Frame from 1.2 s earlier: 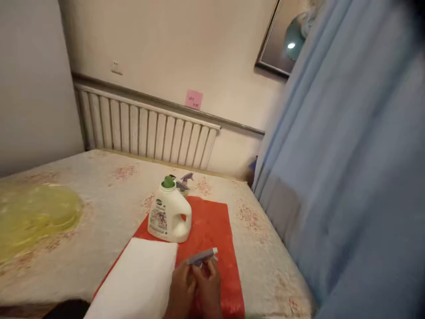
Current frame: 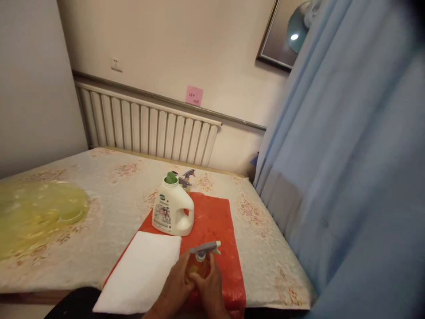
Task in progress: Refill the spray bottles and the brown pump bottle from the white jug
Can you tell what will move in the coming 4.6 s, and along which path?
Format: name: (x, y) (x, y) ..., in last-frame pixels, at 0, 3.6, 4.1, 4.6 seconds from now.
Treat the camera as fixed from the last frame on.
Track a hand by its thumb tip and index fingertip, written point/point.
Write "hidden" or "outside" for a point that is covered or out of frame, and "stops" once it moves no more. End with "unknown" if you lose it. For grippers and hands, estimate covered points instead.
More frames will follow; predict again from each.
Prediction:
round yellow spray bottle: (200, 265) (224, 196) stops
clear yellow spray bottle: hidden hidden (206, 202) (210, 242)
grey spray head with tube: (185, 183) hidden (216, 184) (228, 215)

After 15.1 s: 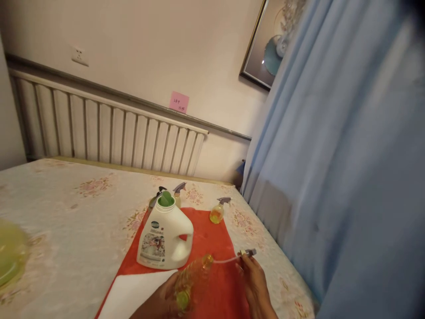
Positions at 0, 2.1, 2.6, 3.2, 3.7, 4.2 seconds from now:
clear yellow spray bottle: (191, 283) (174, 274) (173, 276) (172, 277) (175, 277) (177, 281)
grey spray head with tube: (246, 254) (198, 251) stops
white jug with green spout: (165, 237) (165, 237) (165, 237) (165, 237) (165, 236) (155, 232)
left hand: (182, 309)/(194, 269) (166, 297)/(182, 258) (174, 300)/(174, 257) (176, 297)/(175, 258) (174, 301)/(175, 260) (174, 311)/(179, 260)
right hand: (242, 253)/(243, 254) (177, 287)/(179, 257) (179, 288)/(177, 257) (193, 247)/(197, 236) (178, 239)/(180, 236) (169, 227)/(171, 224)

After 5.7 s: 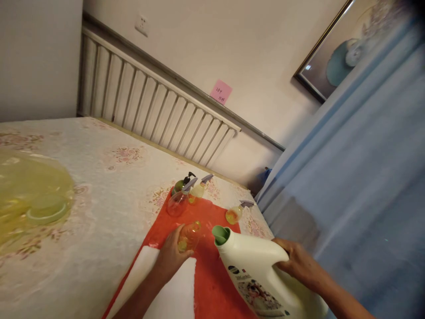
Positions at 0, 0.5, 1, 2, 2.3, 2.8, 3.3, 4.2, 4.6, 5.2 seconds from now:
white jug with green spout: (267, 276) (259, 268) (253, 261) (252, 256) stops
right hand: (278, 264)/(271, 259) (268, 253)/(250, 239) (261, 247)/(244, 235) (259, 242)/(246, 236) stops

